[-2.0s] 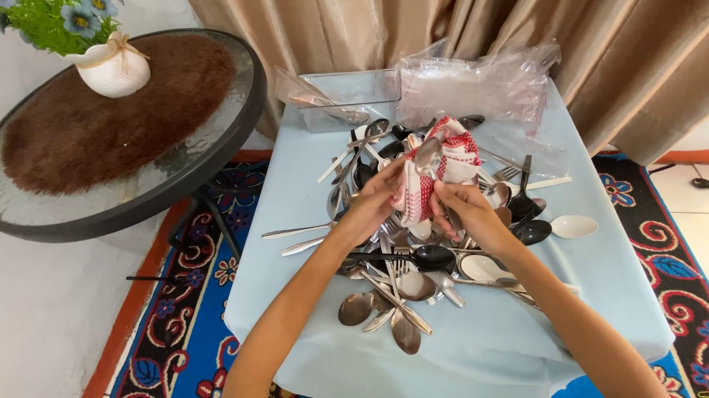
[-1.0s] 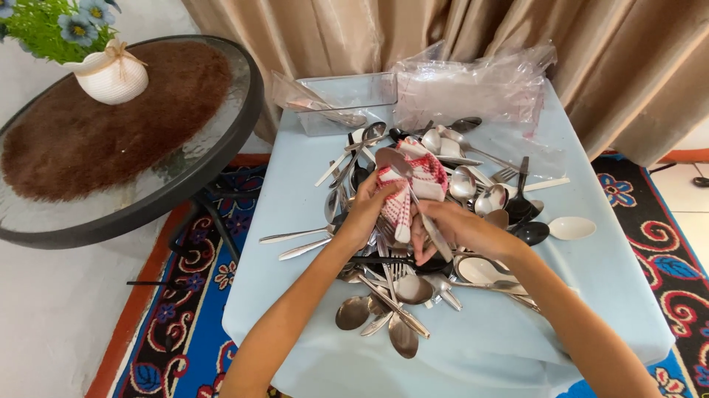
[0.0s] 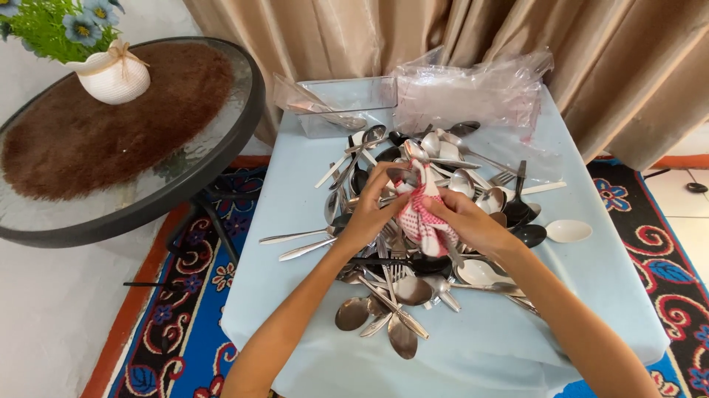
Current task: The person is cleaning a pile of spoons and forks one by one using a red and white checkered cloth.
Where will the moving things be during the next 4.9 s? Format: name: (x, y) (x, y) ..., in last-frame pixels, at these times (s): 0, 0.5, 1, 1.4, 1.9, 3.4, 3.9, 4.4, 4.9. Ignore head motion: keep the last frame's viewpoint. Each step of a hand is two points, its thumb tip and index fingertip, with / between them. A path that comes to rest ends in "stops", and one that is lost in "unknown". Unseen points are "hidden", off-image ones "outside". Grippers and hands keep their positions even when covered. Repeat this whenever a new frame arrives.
red and white checkered cloth: (425, 210) (428, 214) (424, 213) (431, 213) (428, 212) (438, 205) (475, 158) (465, 170) (447, 167)
large steel spoon: (427, 210) (400, 188) (415, 198) (398, 183) (421, 201) (395, 178) (397, 177) (421, 196) (416, 194)
left hand: (412, 196)/(413, 173) (363, 158)/(374, 158) (404, 181)/(411, 177) (362, 154)/(370, 157) (412, 187)/(418, 184) (392, 173)/(408, 171) (396, 186)/(409, 199) (422, 213)/(427, 215) (415, 205)/(419, 213)
right hand: (428, 201)/(414, 202) (422, 208)/(416, 210) (417, 206)/(412, 205) (424, 203)/(421, 192) (415, 206)/(420, 196) (424, 202)/(430, 192) (514, 141)/(488, 126) (436, 201)/(446, 172) (474, 170)/(443, 157)

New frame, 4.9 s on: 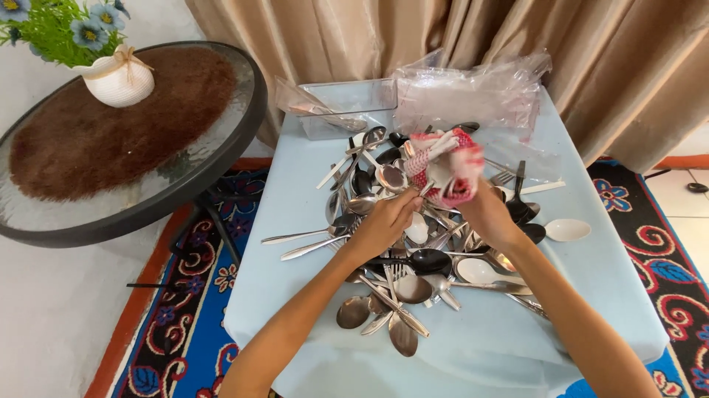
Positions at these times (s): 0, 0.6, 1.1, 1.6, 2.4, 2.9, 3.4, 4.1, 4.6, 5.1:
red and white checkered cloth: (446, 166) (440, 183) (455, 176) (469, 171) (441, 188) (440, 188) (442, 187) (444, 187) (464, 174) (455, 177)
left hand: (415, 204)/(420, 212) (407, 198)/(406, 201) (420, 200)/(415, 194) (419, 199)/(417, 195) (413, 203)/(409, 202) (416, 205)/(412, 203) (416, 202)/(413, 202) (415, 202)/(416, 199) (415, 202)/(418, 200) (418, 202)/(419, 207)
right hand: (473, 169)/(443, 157) (447, 189)/(433, 178) (463, 176)/(455, 170) (458, 172)/(469, 164) (445, 188)/(434, 182) (445, 192)/(437, 184) (452, 189)/(442, 179) (450, 191)/(440, 177) (442, 185)/(452, 164) (437, 178)/(443, 173)

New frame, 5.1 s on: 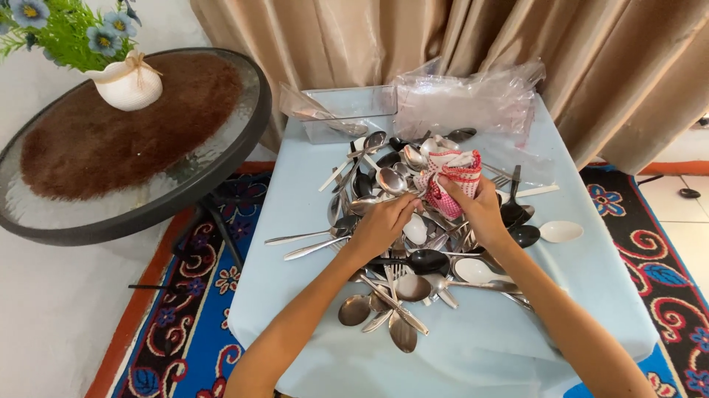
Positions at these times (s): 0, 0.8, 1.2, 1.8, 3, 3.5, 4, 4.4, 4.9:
red and white checkered cloth: (452, 179) (454, 181) (462, 177) (452, 185) (447, 189) (445, 189) (425, 211) (425, 183) (423, 185)
large steel spoon: (414, 197) (415, 194) (421, 194) (417, 191) (420, 190) (430, 180) (418, 184) (416, 166) (422, 164)
left hand: (416, 203)/(418, 208) (418, 208)/(417, 216) (419, 206)/(421, 212) (407, 197)/(406, 198) (418, 201)/(422, 218) (424, 207)/(395, 187) (423, 208)/(422, 189) (424, 183)/(417, 169) (430, 179)/(418, 162)
right hand: (435, 180)/(440, 175) (436, 181)/(451, 197) (436, 183)/(452, 179) (449, 195)/(450, 176) (432, 177)/(435, 174) (439, 177)/(437, 174) (450, 188)/(441, 168) (442, 158)/(430, 147) (437, 153)/(422, 139)

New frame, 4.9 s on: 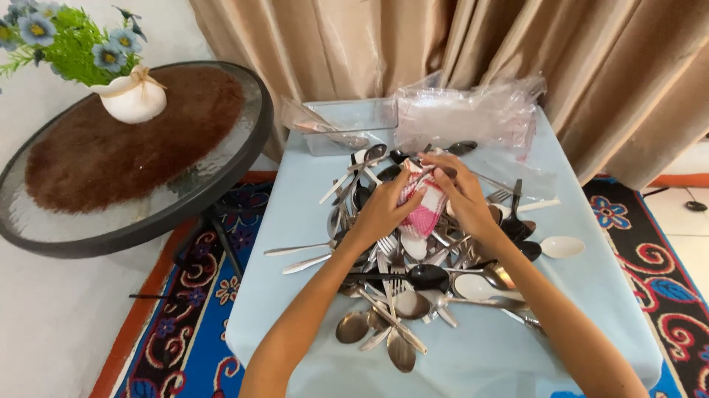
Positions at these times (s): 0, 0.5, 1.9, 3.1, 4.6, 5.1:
red and white checkered cloth: (422, 201) (428, 207) (428, 199) (394, 177) (405, 182) (408, 189)
large steel spoon: (421, 180) (422, 182) (458, 167) (428, 182) (438, 193) (432, 196)
left hand: (428, 196)/(418, 178) (422, 204)/(420, 183) (424, 197)/(423, 180) (400, 162)/(393, 161) (414, 183)/(420, 174) (404, 179)/(403, 182)
right hand: (436, 170)/(421, 156) (451, 168)/(440, 165) (491, 150)/(469, 162) (443, 191)/(441, 194) (433, 197)/(442, 202) (432, 198)/(435, 199)

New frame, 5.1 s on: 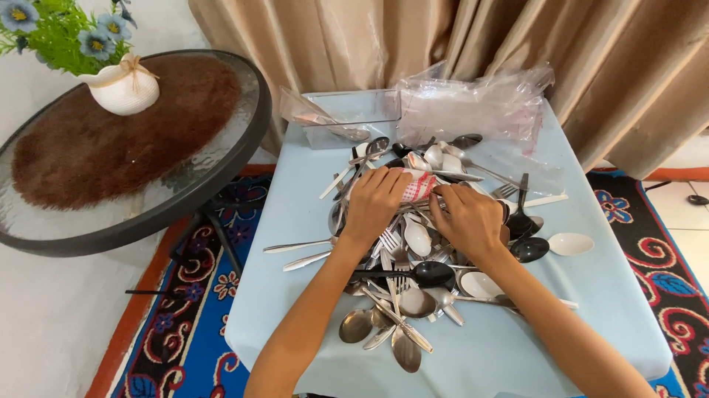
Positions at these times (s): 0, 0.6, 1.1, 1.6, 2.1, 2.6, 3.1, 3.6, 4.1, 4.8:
red and white checkered cloth: (412, 185) (421, 177) (414, 180) (411, 180) (410, 176) (411, 182) (407, 175) (404, 174) (386, 171) (405, 198)
large steel spoon: (436, 192) (443, 189) (437, 188) (439, 185) (438, 183) (444, 188) (432, 184) (432, 181) (449, 164) (417, 199)
left hand: (408, 175)/(406, 177) (412, 182)/(422, 171) (408, 181)/(415, 175) (411, 180)/(411, 174) (402, 173)/(405, 174) (415, 185)/(421, 184) (397, 172)/(402, 166) (392, 174)/(400, 166) (379, 157)/(366, 142) (412, 179)/(401, 183)
right hand: (437, 194)/(440, 195) (440, 192)/(442, 191) (435, 195)/(437, 192) (443, 187)/(444, 186) (443, 185)/(445, 183) (442, 190)/(445, 194) (440, 188)/(446, 188) (441, 184)/(448, 185) (462, 171)/(451, 193) (433, 193)/(432, 231)

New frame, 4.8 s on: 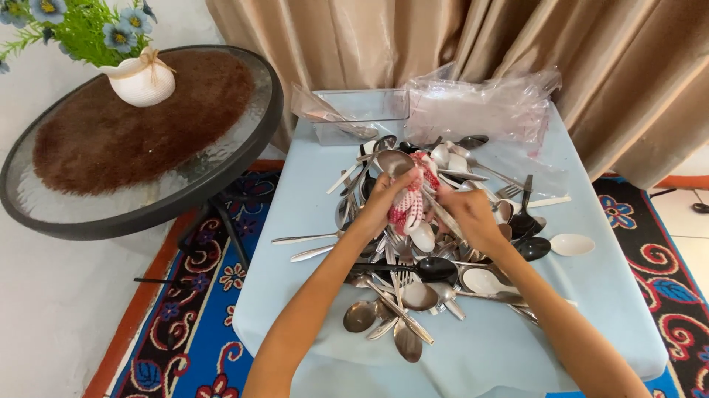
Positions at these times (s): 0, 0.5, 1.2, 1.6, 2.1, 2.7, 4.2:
red and white checkered cloth: (412, 193) (426, 200) (444, 166) (428, 181) (428, 197) (444, 197) (473, 175)
large steel spoon: (424, 195) (438, 201) (415, 174) (417, 176) (433, 175) (409, 175) (432, 178)
left hand: (420, 174)/(408, 178) (427, 183)/(417, 187) (399, 161)/(406, 159) (407, 164)/(409, 170) (424, 179)/(421, 171) (391, 157)/(385, 159) (423, 192)/(421, 192)
right hand: (440, 188)/(438, 226) (446, 161)/(433, 171) (461, 175)/(464, 158) (462, 199)/(448, 181) (417, 206)/(428, 183) (435, 203)/(438, 189) (455, 177)/(469, 163)

